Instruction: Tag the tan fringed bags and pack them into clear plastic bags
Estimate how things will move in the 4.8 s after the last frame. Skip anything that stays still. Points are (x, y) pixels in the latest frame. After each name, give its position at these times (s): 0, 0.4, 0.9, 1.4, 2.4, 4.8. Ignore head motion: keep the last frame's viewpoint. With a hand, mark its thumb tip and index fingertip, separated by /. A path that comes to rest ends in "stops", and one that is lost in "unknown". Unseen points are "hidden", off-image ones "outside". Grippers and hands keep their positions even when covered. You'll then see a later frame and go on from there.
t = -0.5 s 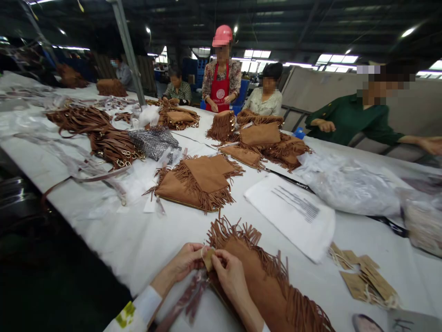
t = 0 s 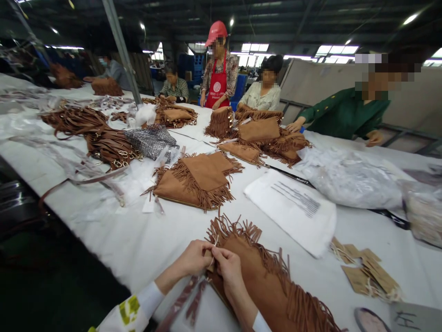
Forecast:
tan fringed bag: (261, 281) (265, 289) (260, 291) (259, 291) (258, 295) (257, 297)
kraft paper hang tag: (210, 261) (188, 236) (188, 246) (188, 246) (188, 246) hidden
left hand: (211, 260)/(215, 255) (190, 232)/(189, 228) (196, 272)/(196, 257) (186, 274)/(191, 278) (205, 284)/(192, 285) (234, 268)/(231, 266)
right hand: (214, 246)/(209, 255) (220, 258)/(217, 260) (245, 327)/(243, 302) (262, 325)/(248, 304) outside (298, 314)/(291, 310)

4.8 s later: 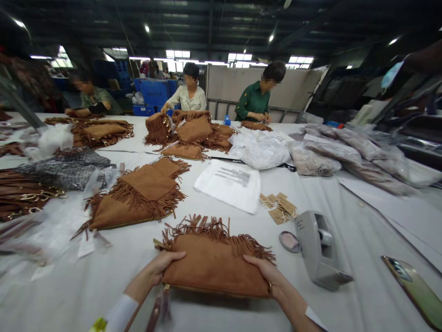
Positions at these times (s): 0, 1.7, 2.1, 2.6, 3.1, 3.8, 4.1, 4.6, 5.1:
tan fringed bag: (214, 263) (226, 262) (223, 257) (223, 251) (222, 252) stops
kraft paper hang tag: hidden hidden hidden (203, 249) (193, 258) stops
right hand: (242, 256)/(239, 257) (265, 252)/(258, 241) (258, 246)/(254, 233) (215, 259)/(205, 246) (223, 257)/(214, 247) (239, 240)/(241, 230) (220, 274)/(220, 257) (229, 275)/(223, 262) (220, 270)/(213, 259)

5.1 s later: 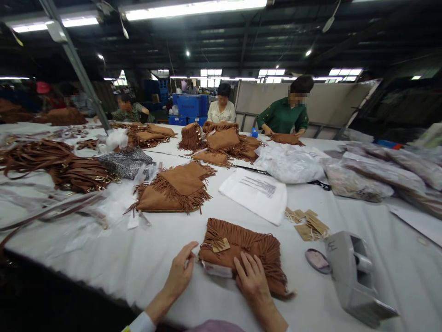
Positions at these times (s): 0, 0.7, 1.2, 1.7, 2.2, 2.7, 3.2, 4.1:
tan fringed bag: (242, 255) (247, 251) (241, 252) (242, 253) (242, 252) (242, 252) (240, 253) (232, 263)
left hand: (194, 260)/(201, 247) (210, 245)/(212, 242) (183, 280)/(185, 256) (222, 280)/(228, 266) (201, 280)/(215, 263) (214, 281)/(223, 267) (215, 278)/(217, 266) (229, 294)/(232, 287)
right hand: (241, 268)/(235, 257) (247, 265)/(242, 251) (242, 268)/(236, 257) (248, 273)/(241, 259) (240, 282)/(235, 280) (250, 286)/(247, 292) (268, 278)/(276, 264) (246, 262)/(245, 252)

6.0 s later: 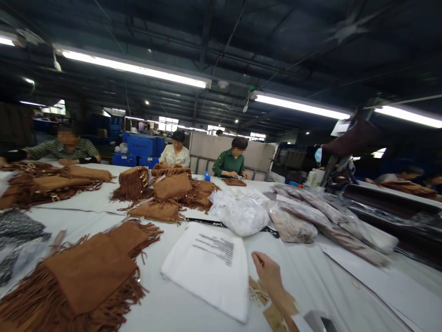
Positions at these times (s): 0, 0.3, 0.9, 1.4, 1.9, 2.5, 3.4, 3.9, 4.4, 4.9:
small clear plastic sleeve: hidden hidden (252, 225) (243, 278) outside outside outside outside outside outside
right hand: (254, 253)/(251, 255) (238, 220)/(239, 221) (250, 214)/(251, 215) (239, 263)/(239, 271) outside outside outside outside outside outside

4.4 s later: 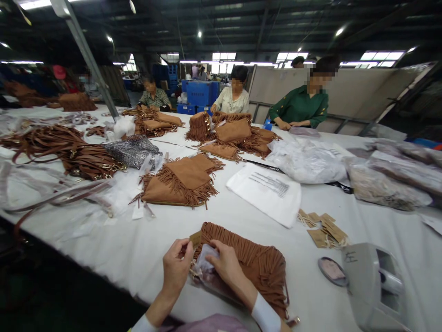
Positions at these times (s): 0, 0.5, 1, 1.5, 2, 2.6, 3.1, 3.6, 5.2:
kraft paper hang tag: (195, 239) (199, 241) (207, 247) (212, 253) (211, 256) (213, 256) (213, 258) (212, 257) (217, 263)
small clear plastic sleeve: (208, 257) (207, 255) (211, 255) (212, 250) (211, 254) (213, 254) (213, 254) (212, 255) (217, 260)
left hand: (192, 243)/(193, 243) (195, 246)/(197, 247) (199, 251)/(204, 246) (210, 263)/(215, 260) (194, 247)/(194, 254) (216, 234)/(213, 242) (193, 238)/(189, 238) (208, 240)/(205, 247) unknown
right hand: (210, 256)/(207, 244) (216, 267)/(211, 267) (221, 258)/(214, 259) (218, 273)/(211, 258) (217, 276)/(213, 262) (216, 278)/(213, 264) (216, 278)/(213, 264) (215, 282)/(213, 265) outside

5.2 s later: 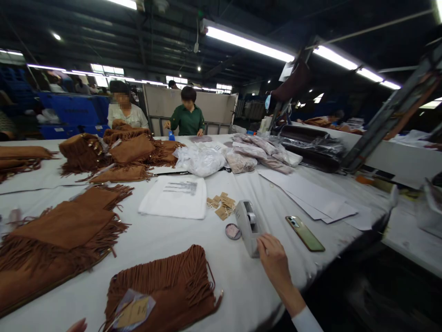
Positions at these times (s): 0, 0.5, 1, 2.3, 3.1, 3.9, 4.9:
clear printed plastic bag: hidden hidden hidden (178, 190) (168, 184) (161, 233) (158, 272)
right hand: (258, 239)/(255, 237) (231, 232)/(230, 227) (211, 219)/(212, 222) (186, 199)/(184, 195) unknown

